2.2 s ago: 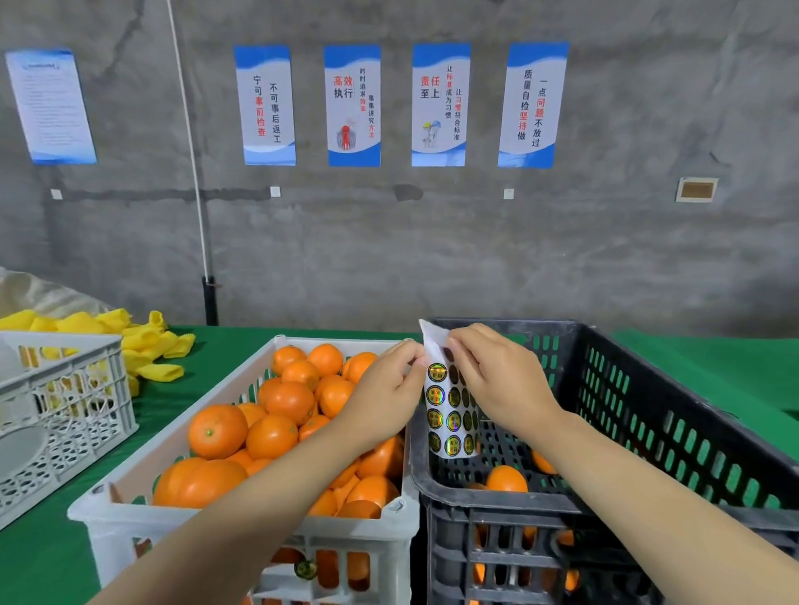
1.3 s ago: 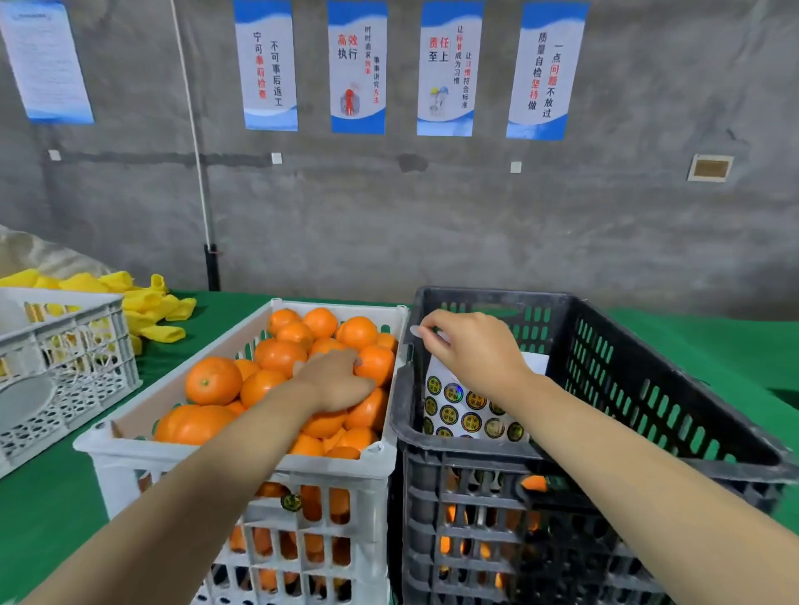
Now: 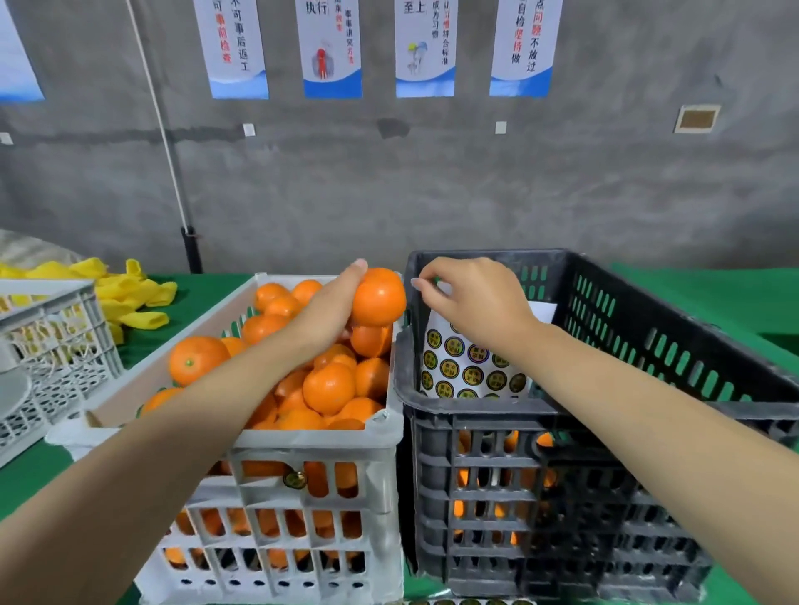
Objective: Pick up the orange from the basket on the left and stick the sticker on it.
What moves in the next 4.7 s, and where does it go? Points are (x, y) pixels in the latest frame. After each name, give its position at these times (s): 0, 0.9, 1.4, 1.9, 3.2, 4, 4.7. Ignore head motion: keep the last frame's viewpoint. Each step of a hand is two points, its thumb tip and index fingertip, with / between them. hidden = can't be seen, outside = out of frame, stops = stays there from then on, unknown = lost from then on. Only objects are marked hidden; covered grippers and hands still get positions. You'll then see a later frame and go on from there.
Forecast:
white sheet of round stickers: (477, 359) (483, 341) (483, 357) (525, 358) (435, 309) (455, 355) (472, 362)
orange: (378, 297) (398, 301) (398, 299) (444, 308) hidden hidden hidden
round holographic sticker: (416, 283) (399, 285) (400, 286) (455, 323) hidden hidden hidden
round holographic sticker: hidden hidden hidden hidden (429, 274) (412, 258) (417, 282)
left hand: (363, 260)/(365, 301) (377, 263)/(396, 300) (383, 260)/(401, 301) (448, 280)/(450, 286) (415, 285)/(436, 290) (433, 315)/(450, 321) (396, 281)/(413, 285)
right hand: (419, 274)/(423, 282) (422, 288)/(431, 301) (401, 310)/(415, 306) (486, 241)/(512, 282) (421, 281)/(425, 274) (431, 248)/(434, 260) (424, 277)/(439, 286)

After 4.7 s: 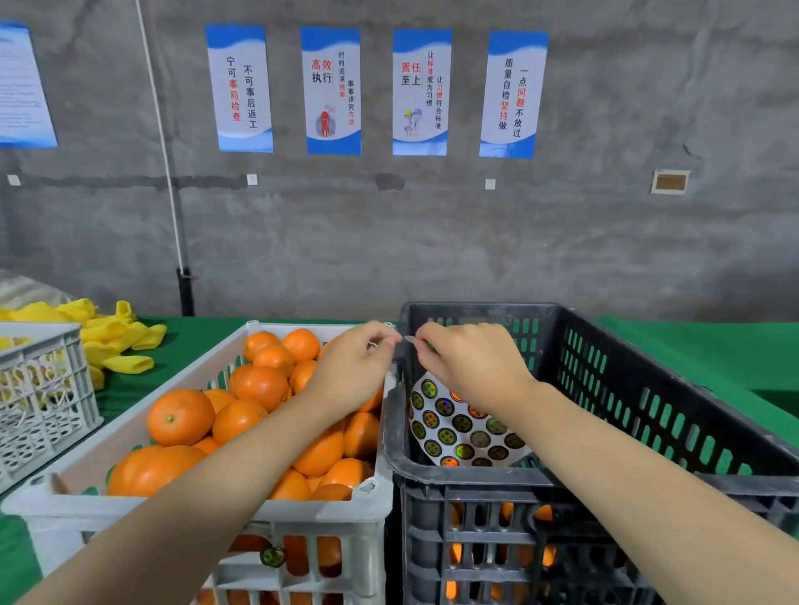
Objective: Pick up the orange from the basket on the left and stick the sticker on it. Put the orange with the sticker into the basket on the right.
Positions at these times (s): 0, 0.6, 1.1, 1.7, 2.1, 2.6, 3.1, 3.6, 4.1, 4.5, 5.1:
white sheet of round stickers: (464, 424) (467, 428) (467, 430) (460, 414) (469, 435) (465, 419) (478, 394) (483, 411) (478, 403) (471, 403) (482, 401)
orange: (318, 450) (318, 450) (315, 445) (377, 357) (376, 356) (394, 353) (452, 435) hidden hidden hidden hidden
round holographic sticker: (409, 339) (412, 343) (407, 356) (393, 351) (382, 347) (393, 346) (459, 414) hidden hidden hidden hidden
round holographic sticker: hidden hidden hidden hidden hidden hidden hidden hidden hidden (460, 395) (426, 343)
left hand: (388, 337)/(405, 341) (350, 420)/(335, 408) (330, 463)/(338, 422) (404, 370)/(387, 330) (400, 368)/(381, 334) (416, 370)/(399, 329) (467, 443)/(459, 418) (461, 427)/(461, 423) (452, 370)/(439, 362) (467, 390)/(460, 388) (425, 338)/(421, 328)
right hand: (416, 335)/(431, 344) (420, 342)/(430, 349) (409, 350)/(419, 355) (406, 343)/(417, 355) (403, 372)/(396, 363) (463, 310)/(474, 334) (478, 300)/(482, 332) (479, 303)/(482, 339) (480, 306)/(484, 340) (451, 300)/(473, 348) (475, 296)/(492, 342)

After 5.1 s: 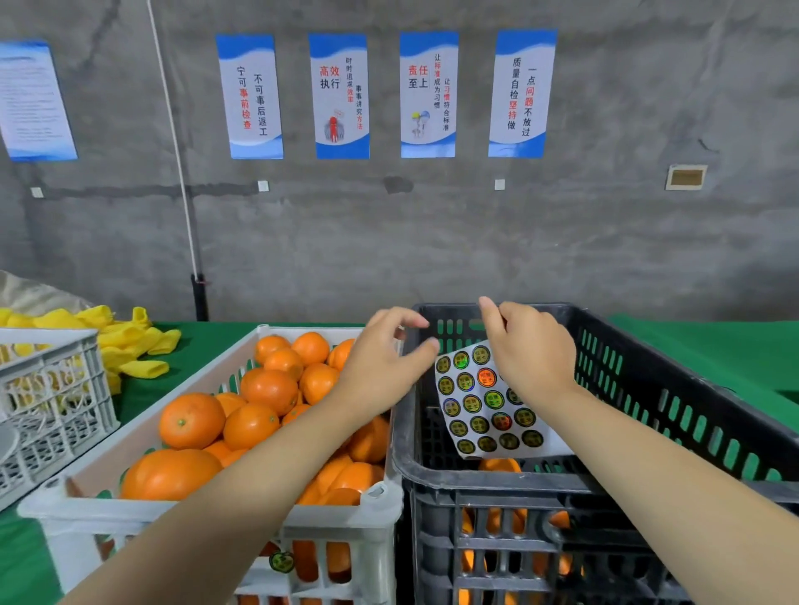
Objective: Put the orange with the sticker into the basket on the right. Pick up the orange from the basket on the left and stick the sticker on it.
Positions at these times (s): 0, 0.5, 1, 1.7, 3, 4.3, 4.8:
white sheet of round stickers: (493, 403) (499, 439) (492, 439) (461, 429) (482, 424) (567, 443) (547, 437)
orange: hidden (334, 428) (334, 439) (411, 332) (453, 332) (473, 479) (469, 482)
round holographic sticker: (434, 344) (357, 378) (374, 392) (378, 271) (435, 318) (467, 463) hidden
left hand: (434, 339)/(430, 329) (362, 372)/(351, 394) (372, 390)/(345, 411) (368, 266)/(422, 305) (439, 337)/(440, 316) (466, 503)/(468, 467) (529, 421)/(491, 391)
right hand: (484, 296)/(503, 343) (439, 362)/(479, 380) (445, 362)/(481, 379) (388, 372)/(411, 314) (430, 347)/(463, 341) (497, 361)/(545, 378) (490, 354)/(540, 376)

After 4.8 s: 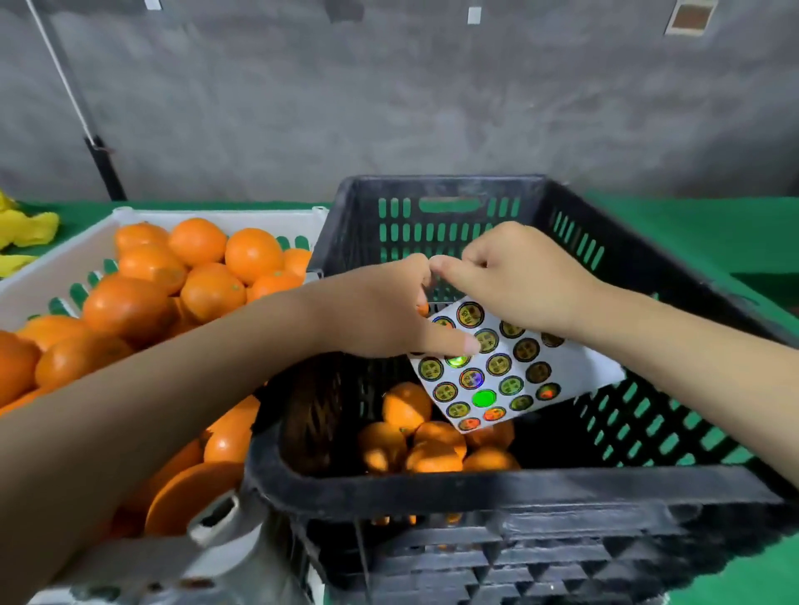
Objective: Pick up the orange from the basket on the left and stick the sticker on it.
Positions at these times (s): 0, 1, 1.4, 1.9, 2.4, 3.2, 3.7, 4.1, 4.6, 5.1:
white sheet of round stickers: (502, 365) (398, 352) (397, 345) (341, 196) (283, 101) (343, 222) (360, 186) (372, 252) (358, 243) (342, 244)
orange: (439, 438) (439, 438) (439, 438) (455, 317) (469, 225) (435, 220) (436, 204) (427, 214) (434, 205) (431, 206)
left hand: (481, 349)/(435, 301) (408, 318)/(404, 310) (413, 300)/(402, 310) (355, 202)/(362, 188) (315, 184)/(336, 169) (356, 194)/(382, 215) (371, 231)/(404, 180) (383, 229)/(410, 229) (377, 199)/(395, 210) (365, 211)/(400, 222)
right hand: (435, 253)/(502, 285) (452, 452)/(441, 427) (451, 464)/(425, 419) (459, 302)/(445, 329) (459, 162)/(456, 254) (396, 191)/(400, 189) (390, 195)/(385, 174) (386, 209)/(373, 184) (389, 198)/(382, 180) (381, 204)/(382, 201)

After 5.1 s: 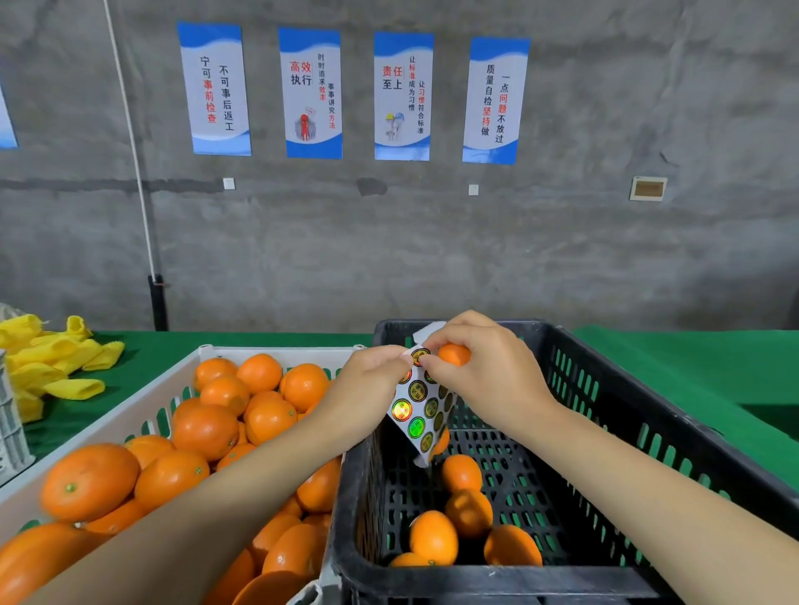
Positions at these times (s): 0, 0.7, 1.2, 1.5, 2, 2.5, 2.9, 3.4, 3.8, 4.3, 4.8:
white sheet of round stickers: (422, 397) (412, 394) (415, 399) (409, 387) (415, 417) (434, 446) (517, 555) (517, 555) (517, 555) (517, 555) (479, 550)
orange: (454, 354) (451, 348) (447, 357) (464, 358) (458, 377) (471, 359) (463, 368) (464, 369) (469, 432) (425, 434) (425, 434)
round holographic sticker: (421, 357) (413, 354) (423, 344) (429, 338) (420, 350) (440, 365) (447, 381) (463, 368) hidden hidden hidden
left hand: (405, 357)/(432, 365) (400, 354)/(420, 361) (410, 355)/(418, 369) (384, 350)/(389, 315) (425, 355)/(433, 370) (440, 365)/(447, 385) (445, 382)/(454, 397) (459, 368)/(431, 404) (425, 367)/(413, 380) (401, 372)/(405, 376) (302, 426)/(317, 394)
right hand: (419, 354)/(419, 351) (424, 353)/(424, 354) (418, 369)/(416, 371) (435, 334)/(431, 339) (426, 342)/(422, 344) (453, 313)/(452, 308) (441, 322)/(436, 329) (439, 327)/(425, 343) (430, 405)/(452, 421) (468, 543)/(459, 513) (465, 527)/(474, 509)

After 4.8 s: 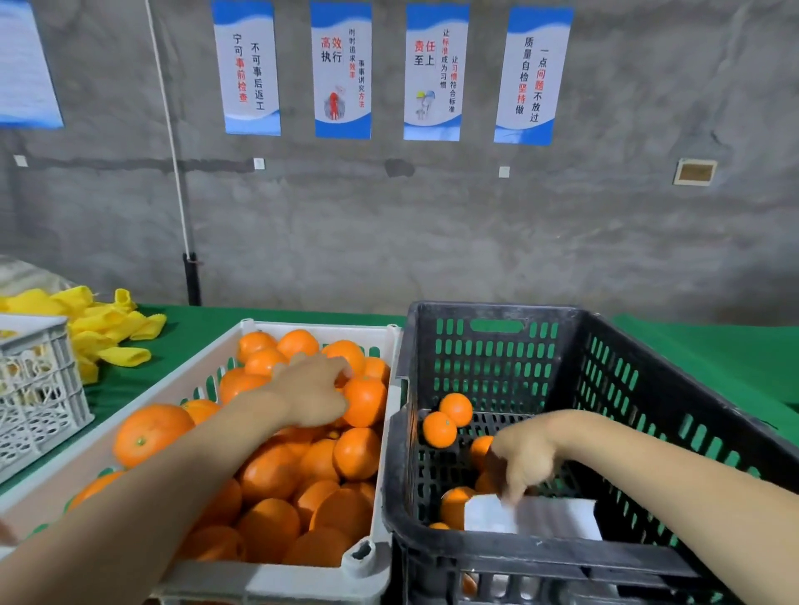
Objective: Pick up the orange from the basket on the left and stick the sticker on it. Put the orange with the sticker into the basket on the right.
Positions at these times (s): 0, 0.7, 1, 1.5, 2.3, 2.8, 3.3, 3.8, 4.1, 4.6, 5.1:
white sheet of round stickers: (531, 518) (533, 414) (535, 357) (439, 381) (451, 394) (457, 392) (459, 392) (459, 385) (463, 408) (471, 429) (468, 402)
orange: (362, 400) (363, 384) (365, 313) (376, 324) (399, 338) (401, 342) (400, 340) (401, 344) (402, 342) (409, 354) (420, 354)
round holographic sticker: hidden hidden hidden hidden hidden hidden hidden (435, 369) (433, 372) (446, 354) (459, 337)
left hand: (340, 398)/(353, 369) (381, 389)/(347, 368) (350, 279)/(374, 321) (367, 290)/(412, 332) (391, 307)/(410, 327) (395, 312)/(409, 325) (396, 309)/(409, 325) (402, 309)/(409, 323) (393, 314)/(408, 324) (409, 322)/(408, 341) (415, 322)/(426, 356)
right hand: (497, 503)/(505, 487) (518, 348)/(511, 355) (508, 308)/(515, 322) (459, 380)/(454, 397) (427, 379)/(431, 351) (435, 371)/(435, 371) (431, 373)/(428, 370) (429, 378)/(431, 369) (436, 370)/(432, 375) (435, 380)/(437, 390) (462, 327)/(463, 344)

